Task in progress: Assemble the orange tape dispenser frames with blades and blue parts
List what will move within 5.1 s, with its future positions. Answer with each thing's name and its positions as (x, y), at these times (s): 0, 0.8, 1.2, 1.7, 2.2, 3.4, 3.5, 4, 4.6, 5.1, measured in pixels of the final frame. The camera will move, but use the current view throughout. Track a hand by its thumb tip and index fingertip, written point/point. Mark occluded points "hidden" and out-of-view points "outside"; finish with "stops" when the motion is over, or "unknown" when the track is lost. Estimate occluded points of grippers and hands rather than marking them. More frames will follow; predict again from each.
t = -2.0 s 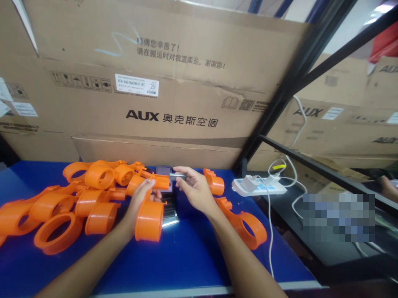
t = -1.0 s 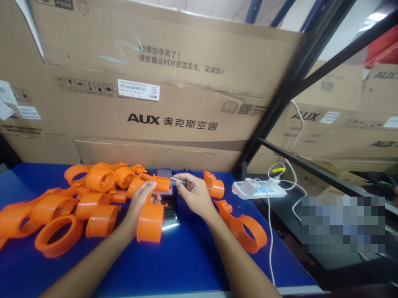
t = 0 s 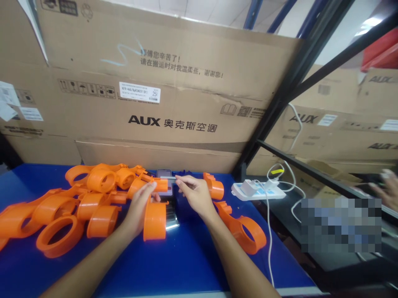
orange tape dispenser frame: (155, 211) (151, 209) (152, 211) (153, 211) (151, 209) (160, 215) (161, 215) (158, 215) (162, 214) (154, 219)
metal blade: (169, 177) (162, 178) (162, 179) (162, 179) (160, 176) hidden hidden hidden hidden hidden
glossy black clip: hidden hidden hidden hidden (170, 191) (166, 180) (165, 181) (163, 179) (163, 179) (158, 183)
left hand: (156, 181)/(156, 197) (155, 182)/(156, 197) (155, 182)/(155, 196) (156, 181)/(158, 198) (153, 180)/(155, 196) (161, 185)/(161, 190) (160, 185)/(161, 190) (159, 184)/(161, 190) (161, 185)/(161, 189) (158, 181)/(155, 196)
right hand: (177, 180)/(174, 177) (174, 183)/(170, 177) (182, 174)/(180, 170) (175, 178)/(176, 172) (171, 202)/(171, 199) (176, 184)/(171, 179) (174, 185)/(170, 180) (172, 184)/(168, 179) (170, 181)/(172, 176) (171, 188)/(164, 186)

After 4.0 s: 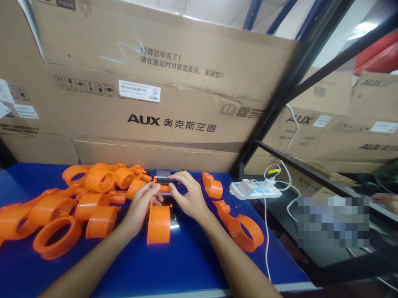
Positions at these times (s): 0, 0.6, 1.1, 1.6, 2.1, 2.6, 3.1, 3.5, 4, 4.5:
orange tape dispenser frame: (159, 215) (162, 215) (154, 219) (157, 234) (157, 231) (156, 227) (154, 218) (156, 219) stops
glossy black clip: (164, 180) (163, 179) (158, 183) (168, 193) (165, 191) (163, 188) (156, 181) stops
small blue side plate: hidden hidden hidden hidden hidden (179, 166) (173, 182) (179, 184) (177, 185) (171, 184)
left hand: (159, 184)/(161, 190) (162, 185)/(161, 189) (158, 181)/(155, 196) (168, 194)/(163, 201) (166, 191)/(162, 197) (163, 187)/(159, 193) (155, 180)/(154, 194) (157, 181)/(157, 195) (164, 189)/(161, 191) (163, 189)/(161, 191)
right hand: (172, 184)/(168, 179) (171, 181)/(172, 176) (171, 188)/(164, 186) (181, 173)/(180, 174) (177, 182)/(176, 178) (179, 166)/(179, 165) (172, 184)/(180, 180) (176, 181)/(179, 174) (175, 182)/(176, 189) (173, 186)/(169, 177)

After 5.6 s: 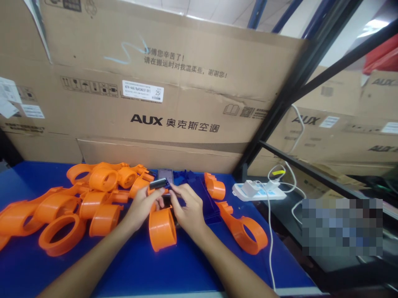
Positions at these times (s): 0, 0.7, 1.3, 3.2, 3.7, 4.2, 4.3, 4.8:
orange tape dispenser frame: (161, 221) (159, 230) (160, 235) hidden hidden (157, 220) (157, 220) (164, 207)
small blue side plate: (170, 187) (169, 189) (170, 194) hidden hidden (150, 185) (149, 184) (150, 179)
blue plastic cover: hidden hidden hidden (192, 188) (193, 189) (171, 182) stops
left hand: (165, 188)/(163, 194) (168, 193)/(168, 200) (172, 196)/(175, 205) unknown
right hand: (173, 192)/(167, 184) (178, 186)/(173, 176) (173, 191)/(170, 184) (189, 187)/(196, 189) (194, 184)/(195, 189) (173, 189)/(178, 190) (170, 190)/(172, 185) (179, 183)/(177, 176)

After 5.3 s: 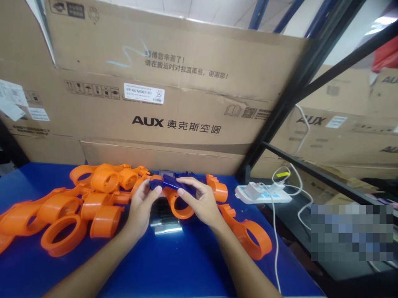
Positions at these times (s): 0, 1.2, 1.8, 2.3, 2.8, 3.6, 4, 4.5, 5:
orange tape dispenser frame: (175, 199) (165, 183) (163, 186) (176, 197) (164, 191) (167, 184) (162, 185) (157, 188) (151, 188)
glossy black clip: hidden hidden hidden (161, 170) (153, 163) hidden hidden hidden hidden
small blue side plate: (155, 184) hidden hidden (170, 171) hidden hidden hidden hidden hidden
blue plastic cover: (176, 183) (172, 193) (172, 193) (182, 179) (162, 177) hidden hidden hidden hidden
orange tape dispenser frame: (129, 178) (129, 178) (129, 178) (129, 178) (129, 178) (130, 175) (126, 175) (126, 168) (128, 160)
left hand: (161, 185)/(160, 178) (163, 188)/(153, 173) (162, 187)/(152, 174) (172, 201)/(162, 170) (163, 187)/(146, 168) (137, 175)/(135, 168) (127, 179)/(125, 171) (129, 163)/(124, 157) (128, 157)/(123, 150)
right hand: (179, 189)/(177, 180) (175, 201)/(173, 180) (175, 203)/(173, 179) (188, 182)/(177, 185) (177, 191)/(174, 174) (181, 181)/(169, 187) (176, 183)/(166, 191) (171, 185)/(161, 195) (163, 184)/(155, 194)

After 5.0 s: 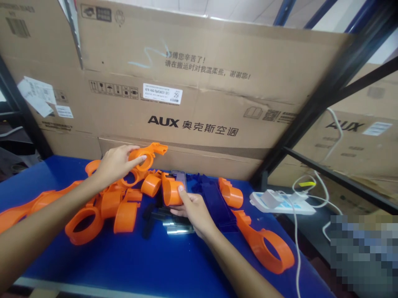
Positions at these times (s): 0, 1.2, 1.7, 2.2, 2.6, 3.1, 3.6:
orange tape dispenser frame: (171, 189) (160, 180) (161, 179) (164, 177) stops
orange tape dispenser frame: (144, 158) (148, 161) (149, 162) (167, 168) (193, 187) (176, 203) (171, 212)
left hand: (144, 156)/(139, 148) (146, 157)/(142, 154) (148, 157)/(144, 155) (167, 164)/(161, 158) (194, 192)/(195, 177) (181, 174)/(182, 182) (173, 182)/(173, 191)
right hand: (178, 185)/(169, 194) (161, 174)/(161, 190) (162, 172)/(164, 190) (184, 166)/(182, 167) (210, 164)/(202, 170) (200, 171)/(194, 187) (188, 230)/(188, 235)

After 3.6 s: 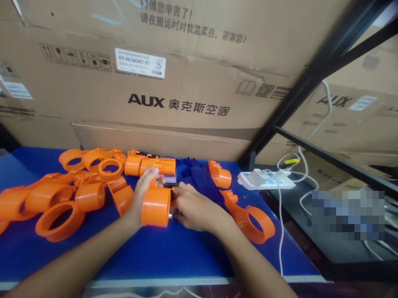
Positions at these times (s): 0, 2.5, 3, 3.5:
right hand: (177, 213)/(177, 218) (164, 207)/(163, 207) (170, 210)/(182, 202) (173, 209)/(182, 203)

